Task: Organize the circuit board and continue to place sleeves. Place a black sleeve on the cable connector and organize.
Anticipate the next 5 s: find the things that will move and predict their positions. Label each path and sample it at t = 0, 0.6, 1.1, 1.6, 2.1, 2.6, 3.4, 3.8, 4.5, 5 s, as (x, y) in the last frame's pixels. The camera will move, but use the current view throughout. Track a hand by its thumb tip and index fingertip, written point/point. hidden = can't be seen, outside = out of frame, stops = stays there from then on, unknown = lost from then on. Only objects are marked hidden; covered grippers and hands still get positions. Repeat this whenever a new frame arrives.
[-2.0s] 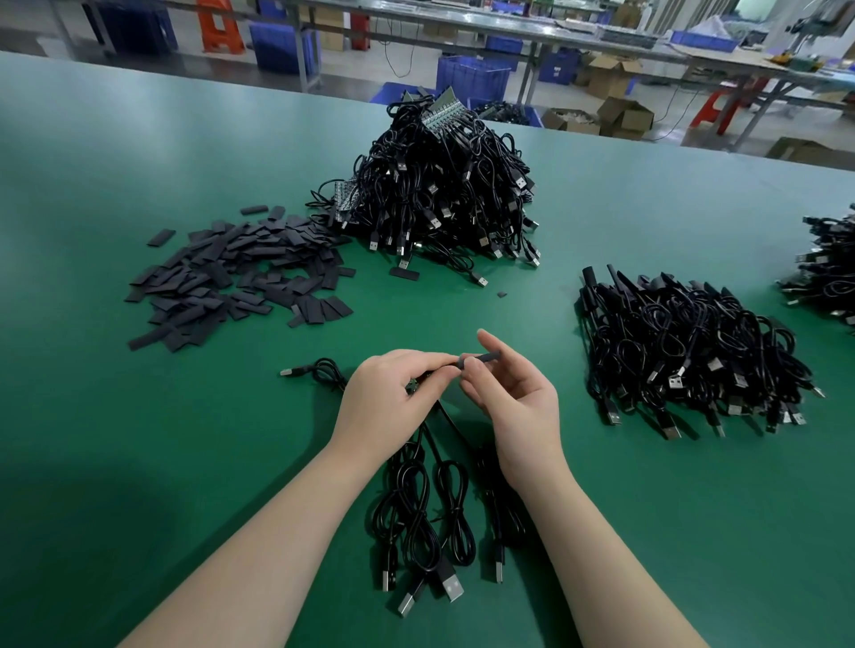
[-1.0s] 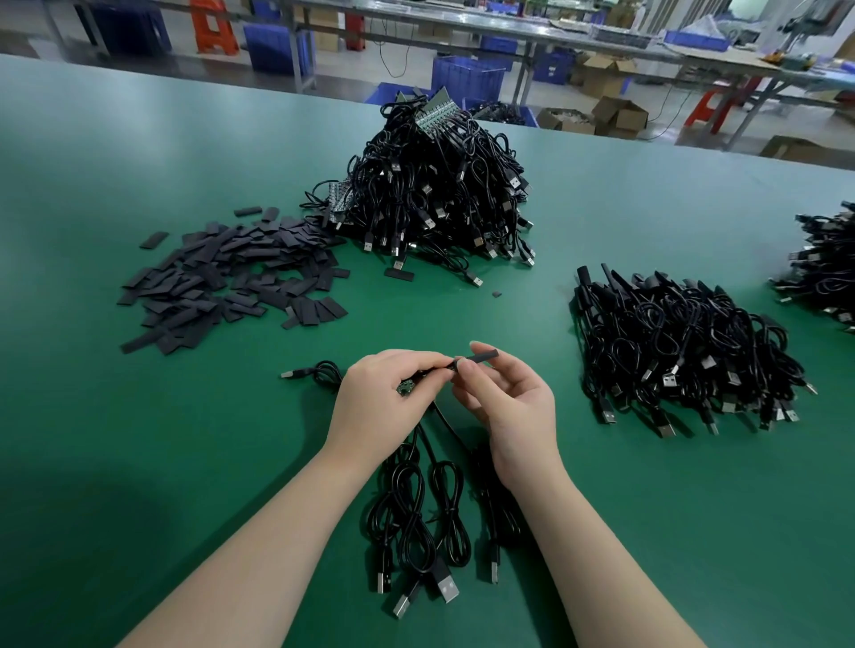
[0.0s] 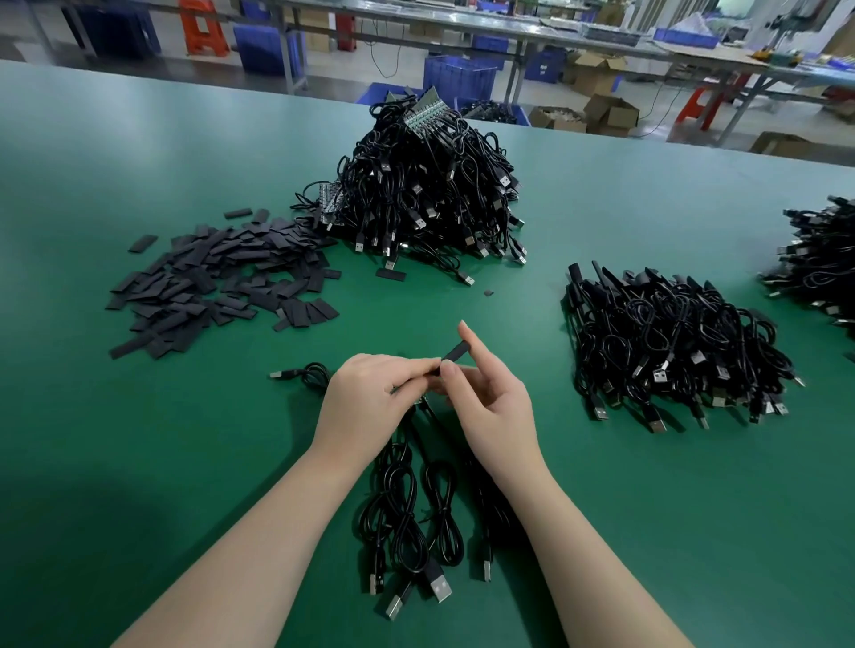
coiled black USB cable: (318, 378) (329, 379) (457, 329) (563, 365) hidden hidden hidden hidden hidden hidden
flat black sleeve: (456, 353) (485, 342) (566, 270) (550, 289) hidden hidden hidden hidden hidden hidden
circuit board strip with attached cables: (405, 504) (405, 504) (405, 504) (405, 504) (405, 504) (414, 478) stops
coiled black USB cable: (490, 506) (490, 506) (490, 506) (490, 506) (490, 506) (498, 509) (496, 502) (492, 500) (490, 501) (484, 490)
left hand: (426, 376)/(438, 360) (433, 377)/(440, 350) (430, 356)/(402, 297) (411, 360)/(409, 311) (419, 364)/(417, 323) (437, 372)/(428, 328) (435, 370)/(429, 326) (428, 375)/(420, 346) (428, 372)/(399, 360) (428, 370)/(410, 342)
right hand: (442, 366)/(463, 317) (464, 353)/(456, 361) (516, 286)/(507, 289) (565, 320)/(566, 313) (509, 333)/(521, 327) (442, 373)/(456, 366) (442, 365)/(443, 361) (438, 366)/(440, 371) (440, 368)/(444, 376) (477, 348)/(476, 354)

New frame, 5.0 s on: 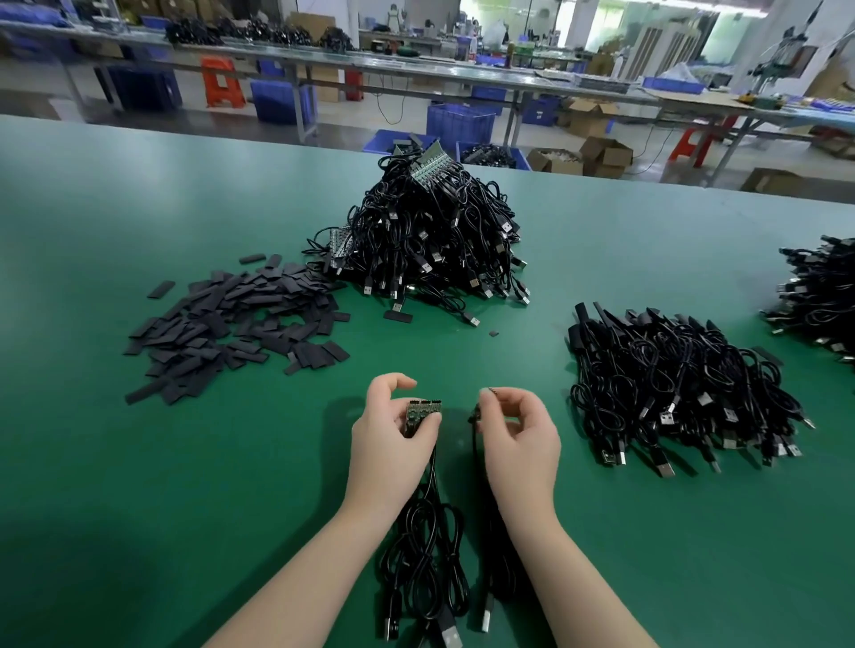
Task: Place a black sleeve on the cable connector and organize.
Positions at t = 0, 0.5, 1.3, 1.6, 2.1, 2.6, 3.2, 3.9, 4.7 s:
coiled black USB cable: (494, 540) (477, 373) (324, 411) (323, 410) (319, 409) (316, 409) (325, 412) stops
flat black sleeve: hidden hidden hidden hidden hidden (405, 306) (462, 410) (458, 417) (460, 405)
left hand: (436, 413)/(418, 387) (411, 384)/(404, 351) (405, 410)/(408, 393) unknown
right hand: (484, 392)/(483, 398) (498, 322)/(501, 322) (372, 365)/(366, 348) (307, 356)/(301, 346) (339, 373)/(312, 370) (410, 311)/(397, 296) (463, 403)/(468, 391) (459, 407)/(461, 396) (449, 417)/(453, 402)

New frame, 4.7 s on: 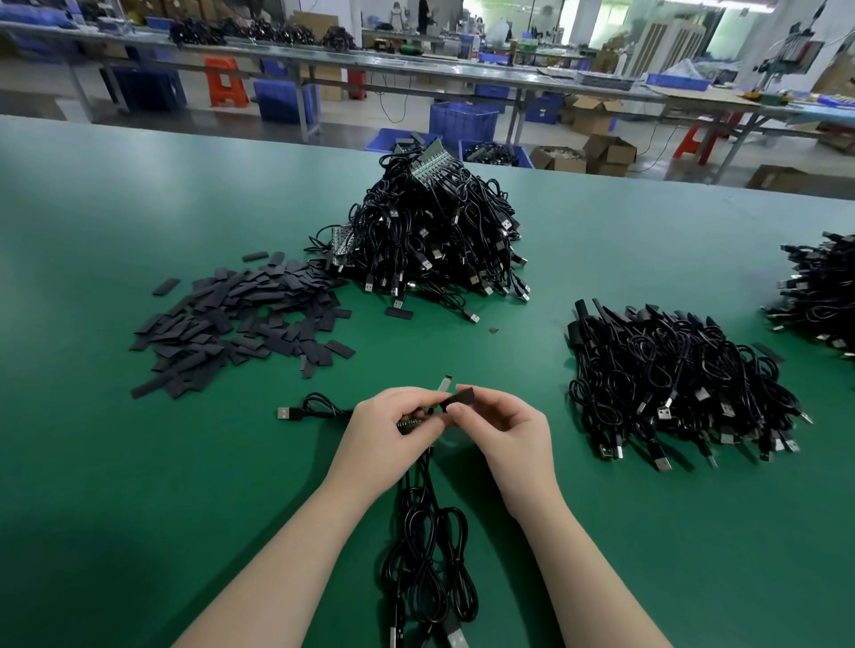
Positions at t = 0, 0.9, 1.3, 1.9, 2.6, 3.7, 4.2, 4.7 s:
flat black sleeve: (458, 399) (454, 400) (453, 398) (454, 401) (461, 404) (465, 398) (460, 402) (484, 389)
right hand: (447, 411)/(452, 396) (444, 414)/(446, 388) (447, 410)/(451, 388) (455, 401)/(453, 387) (451, 403)/(461, 423) (451, 408)/(455, 405) (445, 410)/(450, 402) (474, 388)/(481, 400)

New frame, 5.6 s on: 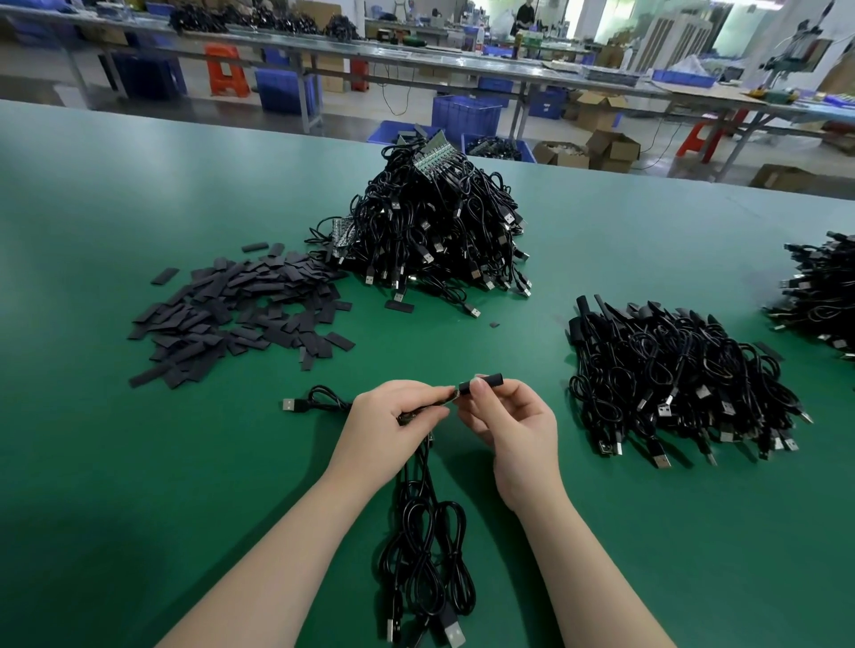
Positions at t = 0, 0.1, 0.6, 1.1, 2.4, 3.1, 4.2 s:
coiled black USB cable: (331, 401) (332, 402) (330, 402) (330, 402) (337, 403) (340, 406) (406, 417)
flat black sleeve: (482, 383) (483, 384) (481, 384) (479, 384) (472, 385) (469, 383) (501, 371)
right hand: (474, 387)/(472, 389) (474, 387)/(475, 389) (472, 383)/(472, 387) (473, 392)/(469, 381) (452, 397)/(459, 386) (452, 395)/(468, 362) (483, 380)/(469, 388)

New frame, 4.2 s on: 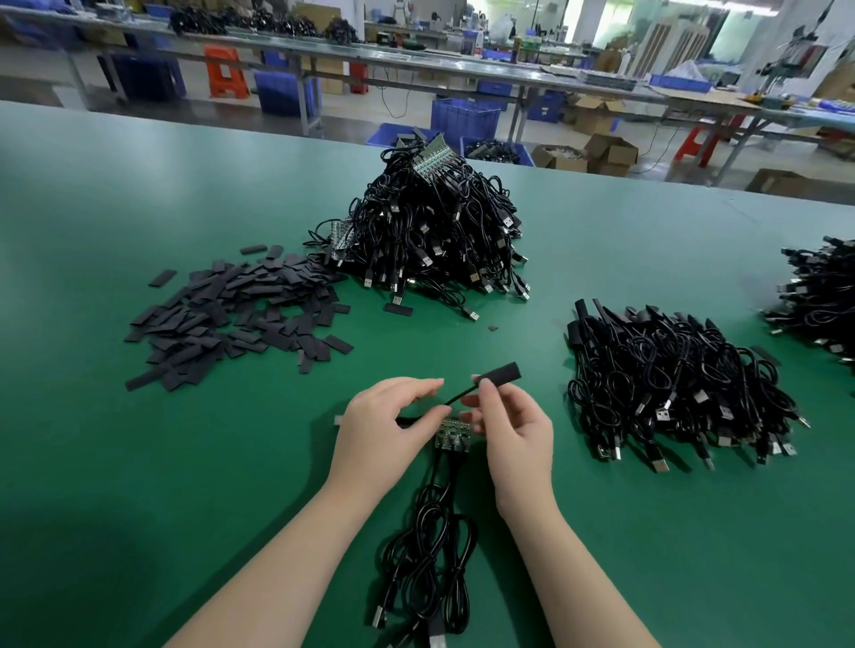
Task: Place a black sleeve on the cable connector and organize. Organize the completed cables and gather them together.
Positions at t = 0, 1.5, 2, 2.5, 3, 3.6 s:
pile of sleeved black USB cables: (675, 382) (675, 382) (673, 378) (676, 372) (643, 314) (614, 263)
left hand: (444, 408)/(446, 380) (429, 403)/(447, 389) (443, 398)/(462, 381) (653, 465)/(605, 365) (610, 378)/(584, 316) (595, 323)/(556, 263)
right hand: (481, 384)/(467, 392) (641, 395)/(755, 361) (687, 393)/(774, 374) (712, 407)/(749, 379) (656, 343)/(700, 328) (626, 283)/(684, 277)

